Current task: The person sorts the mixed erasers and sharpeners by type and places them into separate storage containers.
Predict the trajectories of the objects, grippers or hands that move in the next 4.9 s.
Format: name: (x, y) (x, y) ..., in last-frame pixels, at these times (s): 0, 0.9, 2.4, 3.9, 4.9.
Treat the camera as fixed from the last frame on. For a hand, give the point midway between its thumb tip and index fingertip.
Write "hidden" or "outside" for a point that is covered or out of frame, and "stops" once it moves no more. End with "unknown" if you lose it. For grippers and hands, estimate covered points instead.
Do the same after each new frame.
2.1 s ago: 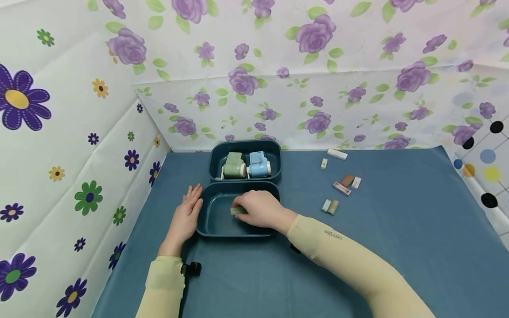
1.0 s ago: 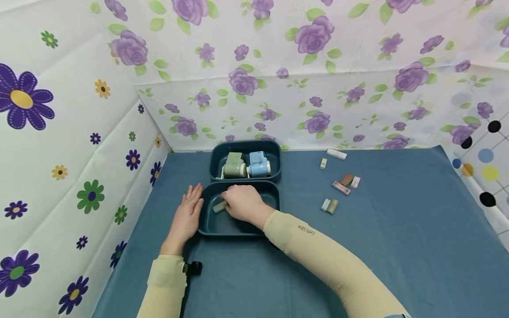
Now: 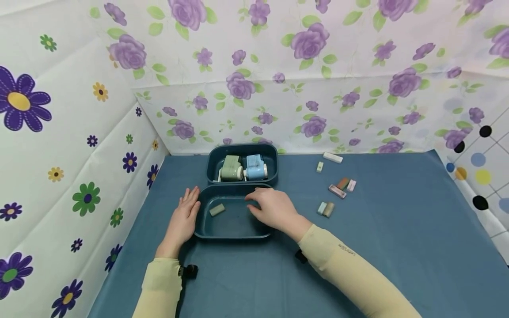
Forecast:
right hand: (244, 202) (312, 200) (323, 211) (325, 211) (318, 208)

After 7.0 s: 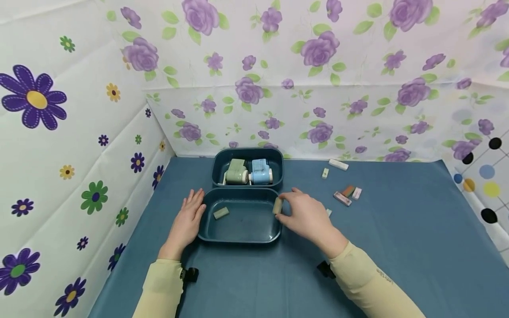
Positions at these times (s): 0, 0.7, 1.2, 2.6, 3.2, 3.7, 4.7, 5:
tan eraser: (278, 206) (263, 211) (254, 212) (236, 212) stops
right hand: (274, 206) (260, 211) (251, 212) (237, 212) (234, 208) (262, 211) (321, 208) (322, 212)

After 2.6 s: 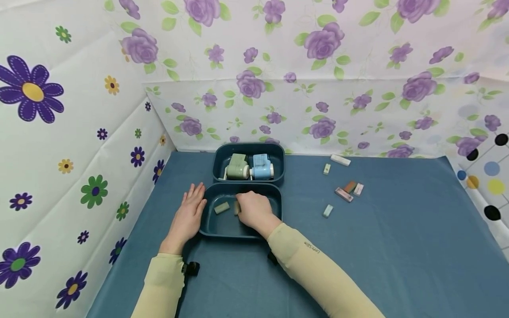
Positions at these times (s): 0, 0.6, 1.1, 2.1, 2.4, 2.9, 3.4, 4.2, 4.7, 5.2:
right hand: (237, 208) (235, 203) (263, 207) (322, 205) (323, 208) stops

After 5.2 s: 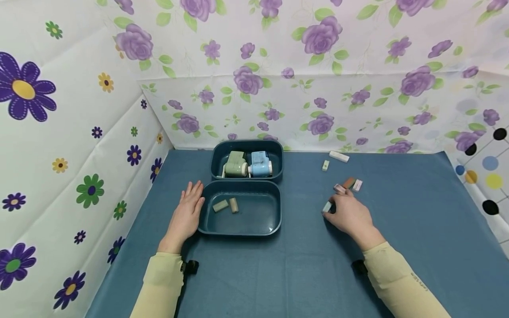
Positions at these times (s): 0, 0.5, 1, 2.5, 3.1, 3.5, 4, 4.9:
light blue eraser: (327, 207) (327, 207) (324, 208) (302, 201) (270, 205) (262, 208) (260, 210) (245, 207)
right hand: (321, 207) (321, 207) (320, 207) (297, 200) (267, 205) (260, 209) (257, 209) (242, 206)

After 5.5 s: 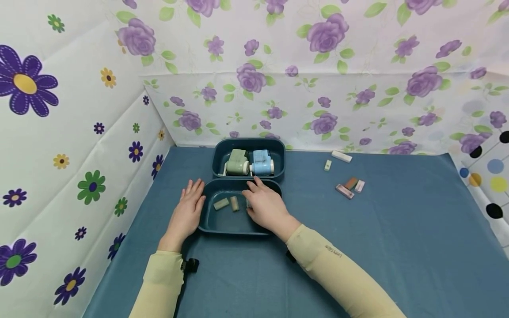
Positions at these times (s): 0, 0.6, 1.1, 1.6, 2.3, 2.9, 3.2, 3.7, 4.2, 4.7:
right hand: (242, 200) (245, 200) (247, 201) (258, 199) (267, 195) (280, 191) (288, 190) (304, 190) (331, 187) (342, 186)

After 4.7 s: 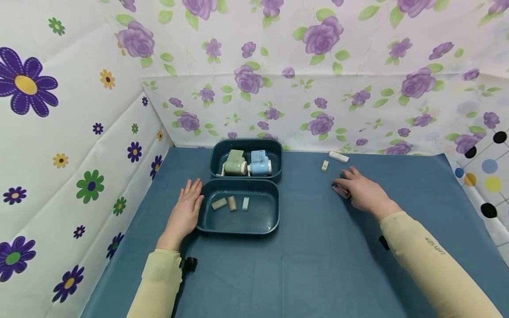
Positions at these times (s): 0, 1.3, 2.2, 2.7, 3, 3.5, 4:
right hand: (338, 186) (333, 191) stops

